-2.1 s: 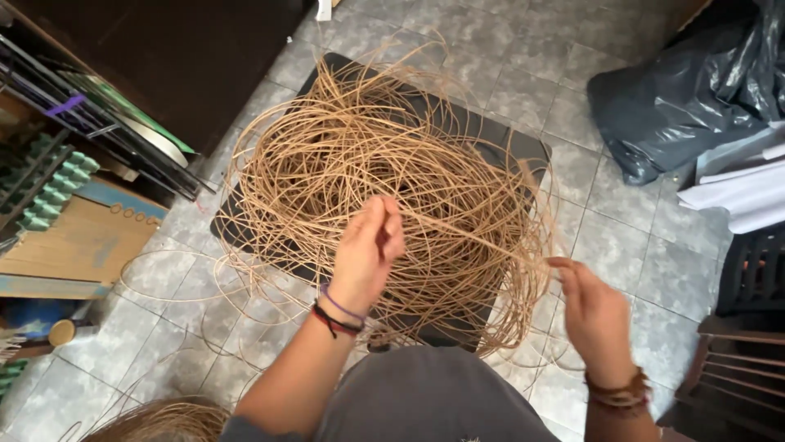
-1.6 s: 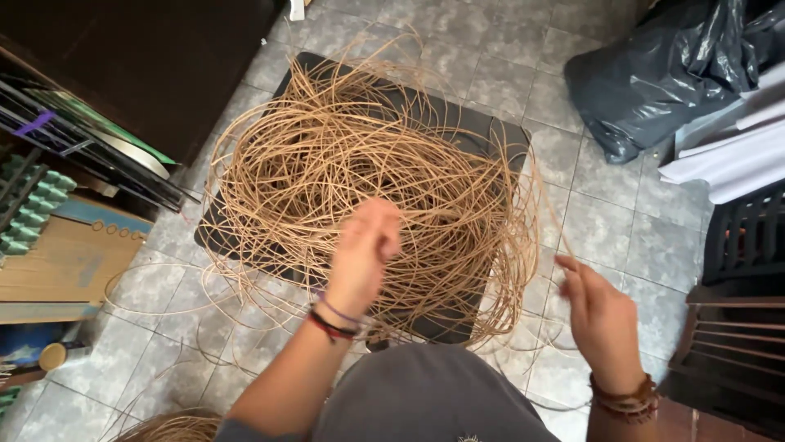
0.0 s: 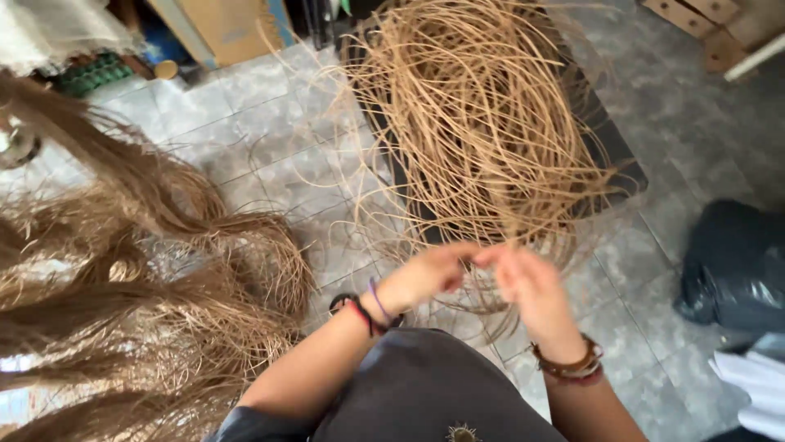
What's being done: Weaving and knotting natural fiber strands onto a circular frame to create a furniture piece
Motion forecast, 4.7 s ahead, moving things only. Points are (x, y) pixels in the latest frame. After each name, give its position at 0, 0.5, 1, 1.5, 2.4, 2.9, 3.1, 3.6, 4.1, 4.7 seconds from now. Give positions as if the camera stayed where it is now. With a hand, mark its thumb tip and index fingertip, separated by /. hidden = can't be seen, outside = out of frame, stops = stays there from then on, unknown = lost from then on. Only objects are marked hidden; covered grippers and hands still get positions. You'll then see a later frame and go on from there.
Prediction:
tan fiber strands: (491, 260) (509, 279) (557, 280) (517, 278) (267, 335) (199, 408) (147, 435) outside outside (106, 409)
left hand: (461, 267)/(486, 258) (511, 215)/(524, 231) (542, 315)/(566, 287) (451, 183)/(468, 213) (231, 349)/(272, 320) outside outside outside outside (115, 441)/(63, 441)
right hand: (509, 256)/(481, 257) (516, 300)/(494, 300) (572, 275)/(547, 287) (526, 288)/(505, 289) (309, 331)/(307, 334) (240, 379)/(244, 376) (221, 360)/(230, 358) (138, 410)/(161, 402) (102, 387)/(130, 372) (119, 361)/(125, 354)

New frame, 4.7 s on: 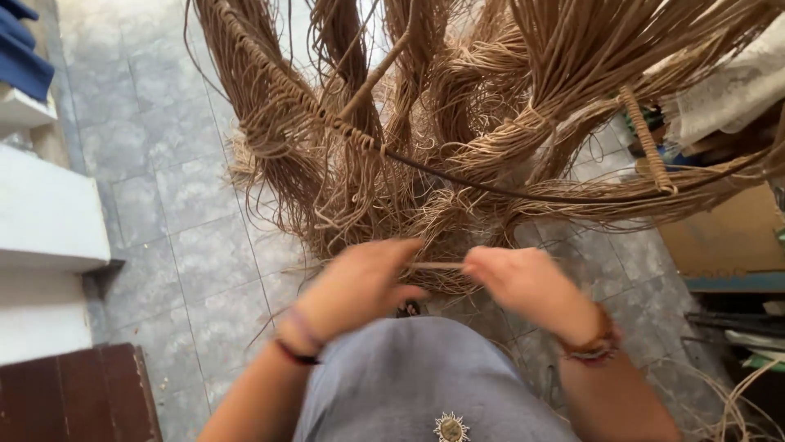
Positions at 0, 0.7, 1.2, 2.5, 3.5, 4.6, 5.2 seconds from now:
tan fiber strands: (439, 265) (450, 252) (465, 230) (503, 217) (464, 226) (456, 222) (455, 215)
left hand: (424, 290)/(425, 243) (401, 250)/(412, 242) (418, 280)/(427, 256) (496, 212)/(488, 199) (459, 274)/(441, 263) (461, 267)/(463, 268) (457, 276)/(458, 268)
right hand: (475, 268)/(475, 265) (483, 264)/(488, 279) (517, 225)/(501, 220) (509, 237)/(515, 223) (469, 242)/(464, 241) (470, 241)/(459, 228) (468, 241)/(456, 229)

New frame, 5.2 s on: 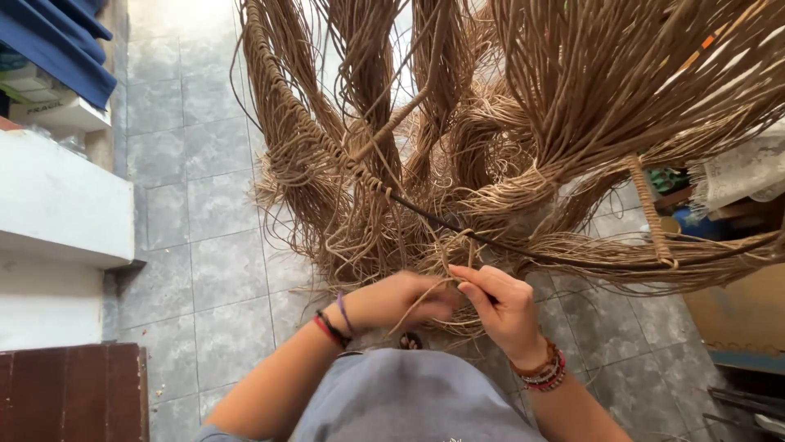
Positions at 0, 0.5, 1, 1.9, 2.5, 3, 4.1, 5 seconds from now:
tan fiber strands: (454, 255) (448, 257) (430, 257) (413, 253) (409, 236) (395, 227) (402, 217) hidden
left hand: (450, 317)/(453, 308) (432, 327)/(411, 324) (406, 323)/(418, 256) (375, 169)/(385, 224) (346, 105)/(361, 160) (353, 256)/(365, 295) (408, 266)/(404, 261) outside
right hand: (463, 283)/(453, 269) (461, 282)/(449, 266) (437, 286)/(435, 279) (432, 281)/(422, 278) (420, 283)/(411, 285) (396, 302)/(395, 306) (400, 212)/(434, 231) outside

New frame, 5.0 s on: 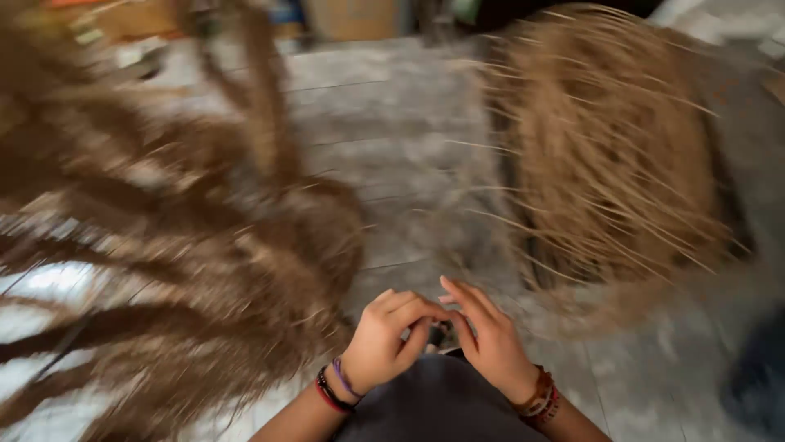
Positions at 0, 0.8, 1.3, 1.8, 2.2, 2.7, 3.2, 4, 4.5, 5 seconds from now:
tan fiber strands: hidden hidden (665, 216) (681, 208) (701, 217) (691, 217) (680, 223) (620, 293) (554, 283) (463, 274)
left hand: (426, 316)/(448, 320) (626, 220)/(639, 219) (656, 186)/(658, 206) (700, 179)/(694, 208) (719, 204)/(734, 209) (740, 211)/(745, 239) (687, 256)/(694, 271) (570, 212)/(584, 210) (564, 280)/(581, 275) (506, 324)/(499, 339)
right hand: (453, 314)/(444, 279) (619, 219)/(624, 215) (658, 230)/(677, 226) (683, 249)/(665, 233) (686, 232)/(670, 240) (673, 251)/(661, 249) (701, 224)/(679, 213) (641, 309)/(619, 301) (574, 320)/(558, 297) (469, 280)/(460, 297)

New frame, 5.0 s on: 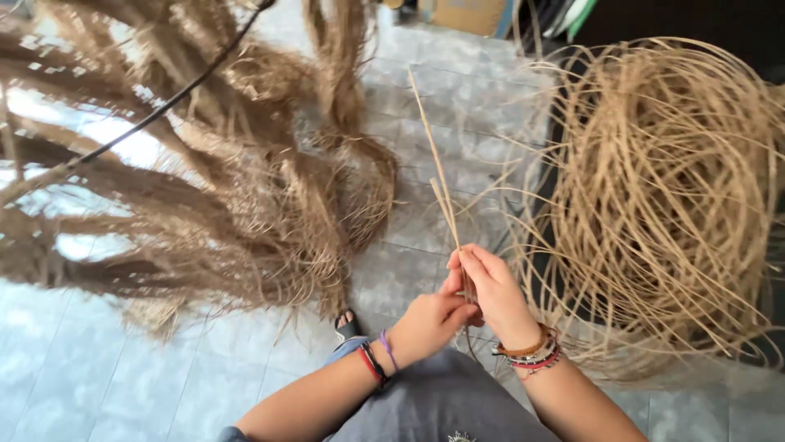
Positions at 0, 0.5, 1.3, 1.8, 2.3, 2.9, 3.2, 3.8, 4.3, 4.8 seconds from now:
tan fiber strands: (457, 246) (327, 245) (293, 264) (296, 271) (278, 241) (272, 242) (239, 248) (238, 251) (243, 194) (223, 162)
left hand: (480, 307)/(469, 321) (300, 226)/(323, 237) (278, 259)/(305, 253) (286, 265)/(289, 216) (243, 275)/(190, 229) (289, 271)/(249, 221) (191, 315)/(180, 331) (248, 278)/(205, 216) (203, 232)/(209, 231) (214, 203)/(189, 183)
right hand: (460, 251)/(446, 264) (401, 290)/(392, 305) (315, 278)/(313, 297) (324, 265)/(326, 274) (333, 211)/(329, 213) (286, 259)/(299, 257) (306, 208)/(320, 210) (257, 257)/(264, 254) (277, 166)/(297, 173) (251, 125)/(255, 133)

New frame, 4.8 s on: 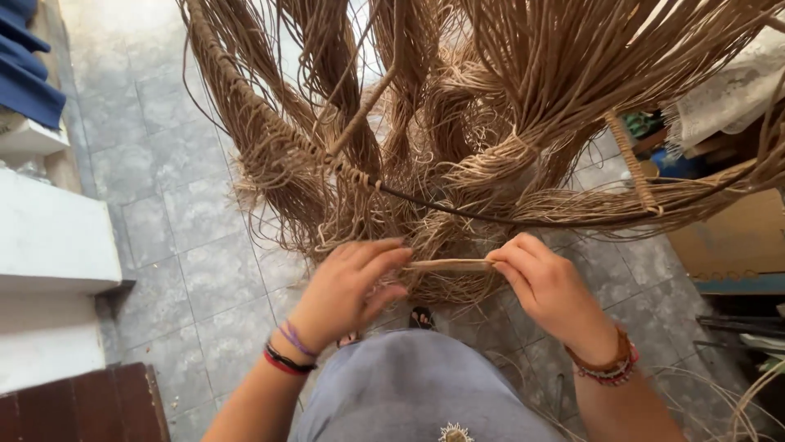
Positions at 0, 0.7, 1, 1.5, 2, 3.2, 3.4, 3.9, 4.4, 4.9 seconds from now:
tan fiber strands: (448, 264) (445, 197) (470, 234) (476, 236) (462, 246) (461, 244) (460, 246) (454, 239) stops
left hand: (410, 291)/(410, 254) (439, 231)/(437, 190) (458, 282)/(451, 290) (473, 219)/(464, 193) (442, 281)/(453, 270) (325, 232)/(311, 222) (443, 226)/(443, 217) (412, 224)/(417, 209) (410, 235)/(424, 220) (414, 254)/(412, 225)
right hand: (496, 261)/(489, 262) (462, 198)/(459, 197) (485, 259)/(471, 249) (483, 248)/(483, 236) (460, 263)/(456, 279) (474, 255)/(459, 276) (470, 259)/(455, 272) (466, 262)/(449, 274) (453, 266)/(436, 278) (446, 269)/(427, 273)

